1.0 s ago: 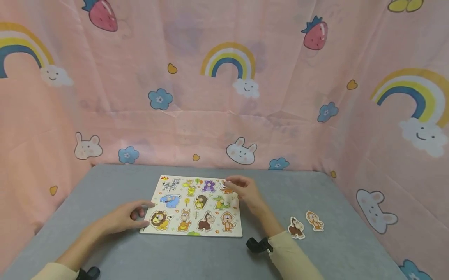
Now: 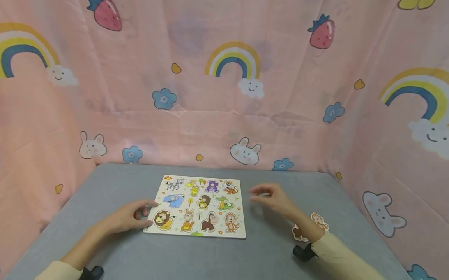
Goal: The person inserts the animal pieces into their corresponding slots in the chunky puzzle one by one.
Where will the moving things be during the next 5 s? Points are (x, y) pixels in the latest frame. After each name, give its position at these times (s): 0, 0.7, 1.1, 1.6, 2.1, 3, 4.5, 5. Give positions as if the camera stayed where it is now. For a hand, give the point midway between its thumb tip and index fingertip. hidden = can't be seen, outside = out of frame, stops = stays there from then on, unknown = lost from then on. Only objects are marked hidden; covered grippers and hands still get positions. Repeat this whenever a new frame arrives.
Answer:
dark brown gorilla puzzle piece: (300, 233) (300, 233) (300, 233) (300, 233) (300, 233) (301, 230) (266, 211) (247, 210)
right hand: (256, 195) (279, 198) (289, 201) (302, 210) (306, 220) (303, 227) (269, 209) (250, 207)

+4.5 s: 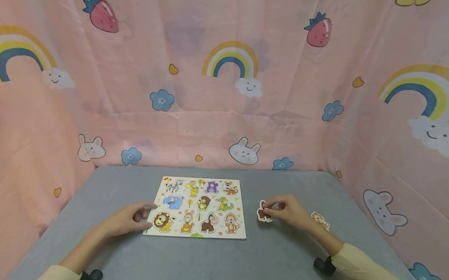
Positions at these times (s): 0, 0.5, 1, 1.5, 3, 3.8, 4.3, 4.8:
dark brown gorilla puzzle piece: (265, 212) (246, 210) (228, 214) (219, 215) (212, 223) (208, 225) stops
right hand: (269, 209) (250, 207) (233, 211) (224, 212) (218, 218) (214, 219) stops

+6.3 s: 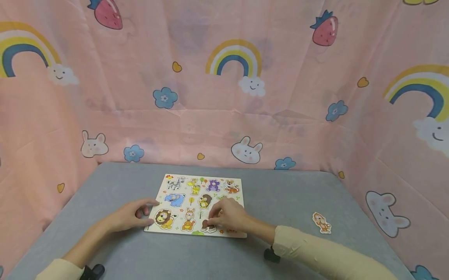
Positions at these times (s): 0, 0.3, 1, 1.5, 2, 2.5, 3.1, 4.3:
right hand: (214, 220) (216, 220) (216, 219) (215, 219) (215, 220) (215, 221) (216, 220) (278, 194)

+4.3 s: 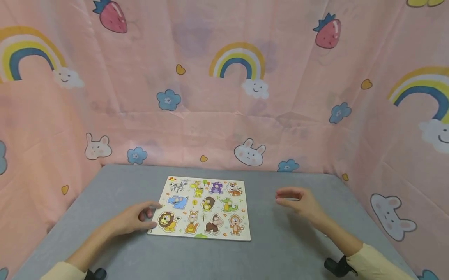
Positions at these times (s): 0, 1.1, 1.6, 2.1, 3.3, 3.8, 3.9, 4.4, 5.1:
orange monkey puzzle piece: (326, 226) (326, 226) (326, 226) (326, 226) (318, 211) (301, 208) (297, 208) (282, 206) (265, 209)
right hand: (282, 196) (329, 209) (332, 219) (330, 223) (321, 208) (304, 206) (301, 204) (287, 204) (270, 208)

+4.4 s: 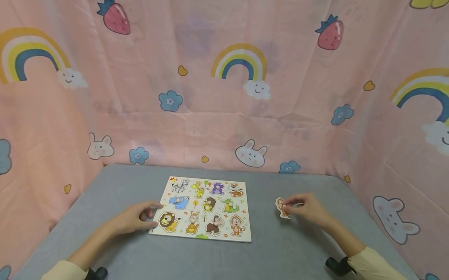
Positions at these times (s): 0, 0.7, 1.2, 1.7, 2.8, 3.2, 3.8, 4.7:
orange monkey puzzle piece: (283, 208) (266, 210) (256, 212) (253, 212) (240, 222) (237, 224) stops
right hand: (288, 206) (271, 209) (262, 211) (257, 211) (245, 220) (242, 223) stops

